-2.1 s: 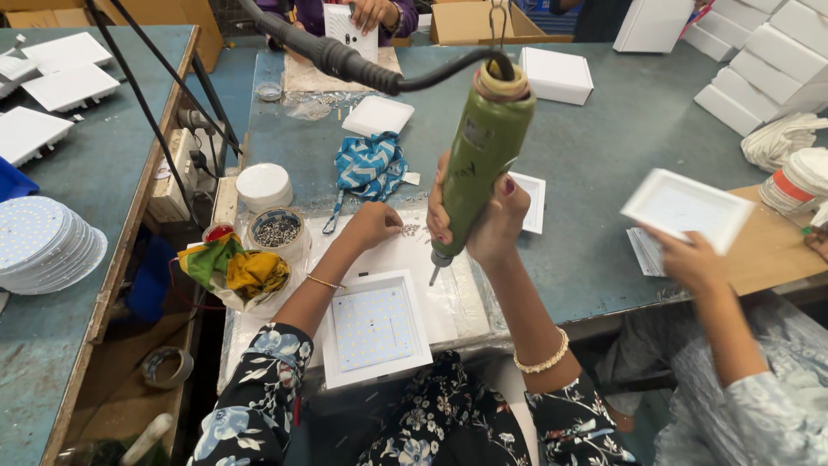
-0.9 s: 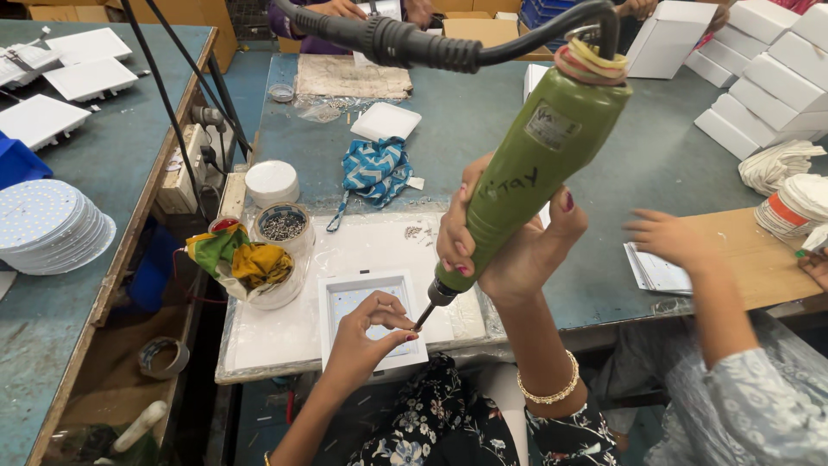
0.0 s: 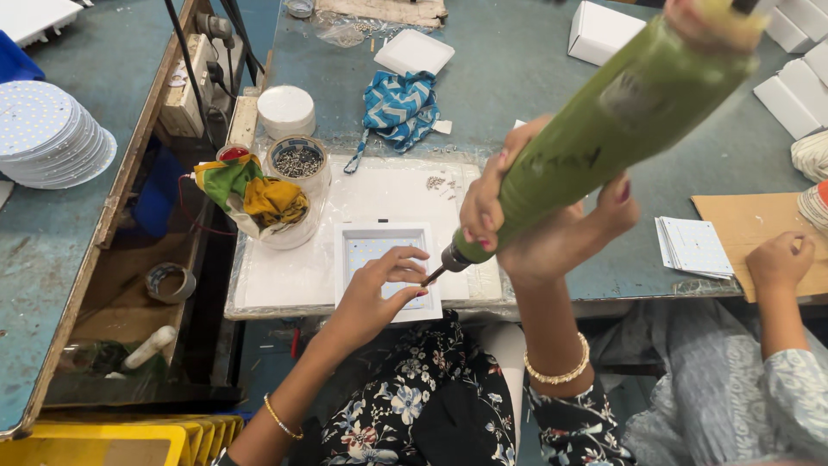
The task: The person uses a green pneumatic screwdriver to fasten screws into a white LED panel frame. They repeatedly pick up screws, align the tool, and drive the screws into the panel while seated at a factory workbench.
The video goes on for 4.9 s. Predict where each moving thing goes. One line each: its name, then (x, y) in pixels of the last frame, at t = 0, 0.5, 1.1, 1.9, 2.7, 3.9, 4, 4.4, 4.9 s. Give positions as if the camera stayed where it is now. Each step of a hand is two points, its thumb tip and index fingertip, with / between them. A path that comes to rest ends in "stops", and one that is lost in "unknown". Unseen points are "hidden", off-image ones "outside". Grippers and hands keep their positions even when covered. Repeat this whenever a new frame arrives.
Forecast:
green electric screwdriver: (595, 136) (520, 220) (508, 234) (659, 163) (644, 165) (506, 185) (471, 192) (443, 197) (426, 209)
left hand: (422, 293)/(421, 257) (397, 306)/(406, 256) (395, 307)/(404, 258) (456, 203)/(452, 194) (428, 230)/(422, 227) (333, 273)/(315, 256) (323, 269)/(310, 264) (338, 267)/(337, 289) (339, 266)/(339, 288)
right hand: (639, 180)/(512, 174) (536, 257)/(464, 225) (524, 271)/(460, 235) (716, 204)/(587, 189) (725, 197)/(577, 188) (554, 228)/(442, 195) (511, 227)/(419, 204) (471, 229)/(395, 217) (455, 239)/(384, 217)

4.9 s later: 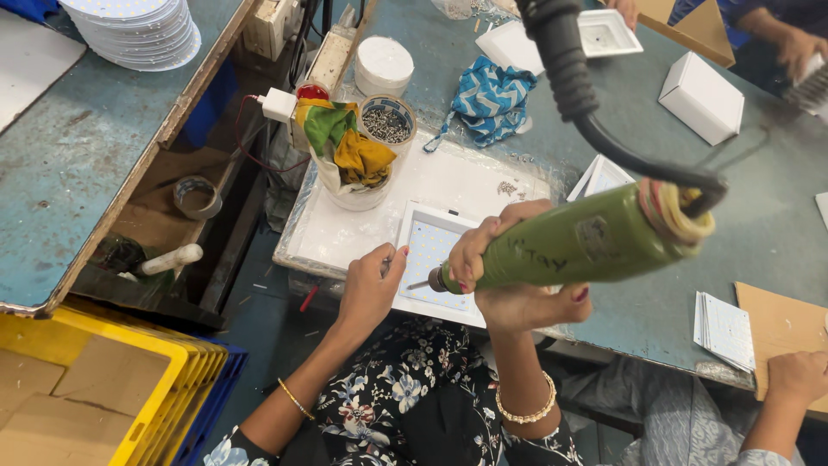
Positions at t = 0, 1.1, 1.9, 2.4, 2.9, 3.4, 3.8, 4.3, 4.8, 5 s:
green electric screwdriver: (569, 242) outside outside (822, 245) (603, 153) (561, 135) (560, 140) (561, 139) (652, 170) (645, 172)
left hand: (405, 251)/(395, 272) (520, 210)/(519, 211) (515, 339)/(510, 331) (489, 323)/(484, 316) (420, 237)/(400, 236) (418, 231)/(406, 246) stops
right hand: (598, 285)/(510, 231) outside/(756, 244) outside/(732, 256) outside/(703, 243) (643, 192)/(549, 146) (592, 167)/(512, 133) (592, 171)/(512, 139) (595, 171)/(515, 139) (683, 206)/(599, 173) (677, 205)/(596, 168)

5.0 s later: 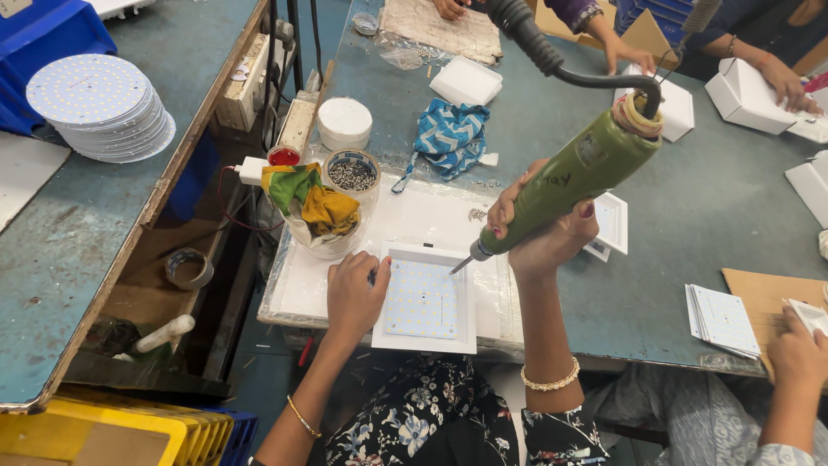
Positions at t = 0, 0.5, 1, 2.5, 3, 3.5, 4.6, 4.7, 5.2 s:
green electric screwdriver: (567, 179) (561, 175) (554, 184) (596, 278) (580, 270) (564, 281) (503, 263) (499, 261) (442, 254)
right hand: (597, 205)/(529, 181) (590, 209)/(527, 185) (593, 220)/(524, 201) (670, 337)/(567, 277) (640, 340)/(568, 275) (634, 358)/(559, 284) (617, 330)/(514, 258) (613, 330)/(515, 256) (537, 310)/(499, 257)

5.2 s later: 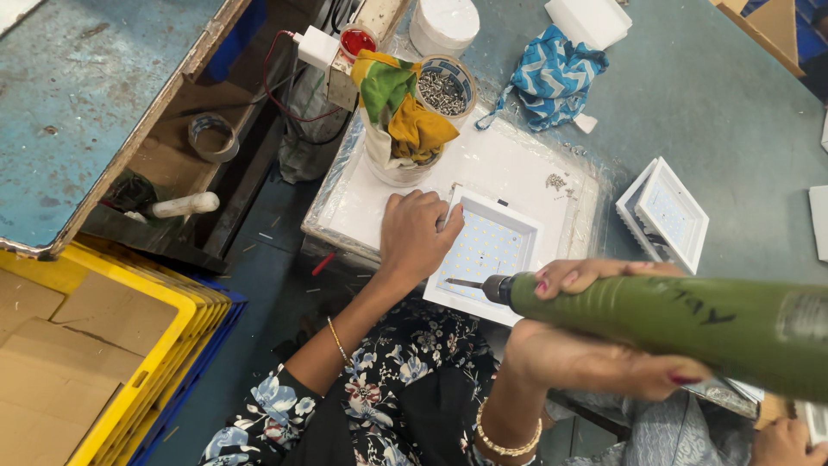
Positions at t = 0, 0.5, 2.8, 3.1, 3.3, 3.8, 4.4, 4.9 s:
green electric screwdriver: (699, 324) (667, 330) outside outside stops
white square LED panel: (671, 214) (671, 214) (671, 214) (671, 214) (669, 226) (568, 269) (497, 280) (495, 281)
right hand: (696, 384)/(627, 281) (679, 390)/(603, 287) (800, 129)/(725, 61) (702, 256)/(752, 278) (681, 261)/(671, 267) (599, 321)/(587, 316) (523, 294)/(525, 282) (524, 291)/(524, 281)

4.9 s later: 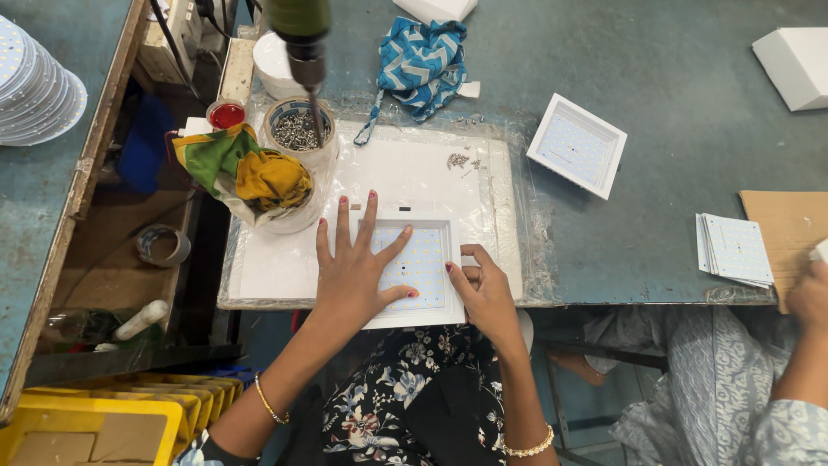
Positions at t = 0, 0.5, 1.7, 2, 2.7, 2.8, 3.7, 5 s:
green electric screwdriver: (298, 13) (298, 13) outside outside (662, 145) (655, 144) (619, 259) (607, 267)
left hand: (415, 298)/(411, 233) (409, 297)/(413, 233) (450, 181)/(442, 179) (458, 278)/(446, 260) (440, 293)/(423, 265) (441, 294)/(424, 264) (410, 306)/(430, 258) (407, 308)/(430, 261)
right hand: (449, 267)/(451, 256) (448, 267)/(449, 260) outside outside/(594, 124) (818, 197)/(540, 211) (817, 199)/(540, 214) (642, 327)/(519, 263) (624, 343)/(513, 273)

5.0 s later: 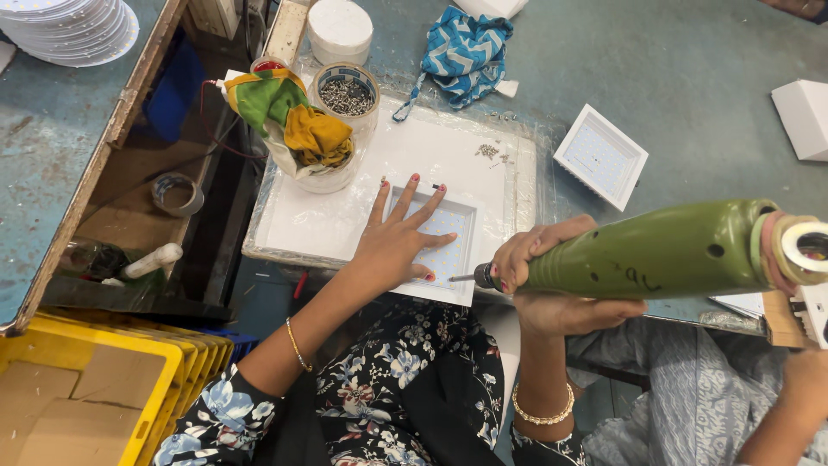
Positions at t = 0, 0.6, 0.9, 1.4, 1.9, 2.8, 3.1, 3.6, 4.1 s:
green electric screwdriver: (647, 252) (730, 76) (748, 51) (744, 87) outside (807, 115) (758, 102) (625, 113) (614, 124)
left hand: (424, 283)/(454, 242) (458, 188)/(459, 180) (521, 156)/(521, 159) (522, 161)/(524, 160) (511, 259)/(504, 252) (502, 274)/(486, 256) (492, 253)/(483, 242) (448, 270)/(458, 220) (448, 268)/(456, 219)
right hand: (651, 323)/(547, 254) (682, 80)/(671, 82) (672, 70)/(667, 77) (679, 96)/(671, 101) (797, 166)/(707, 150) (751, 164)/(671, 155) (699, 145)/(644, 135) (572, 130)/(559, 131) (557, 144)/(552, 134)

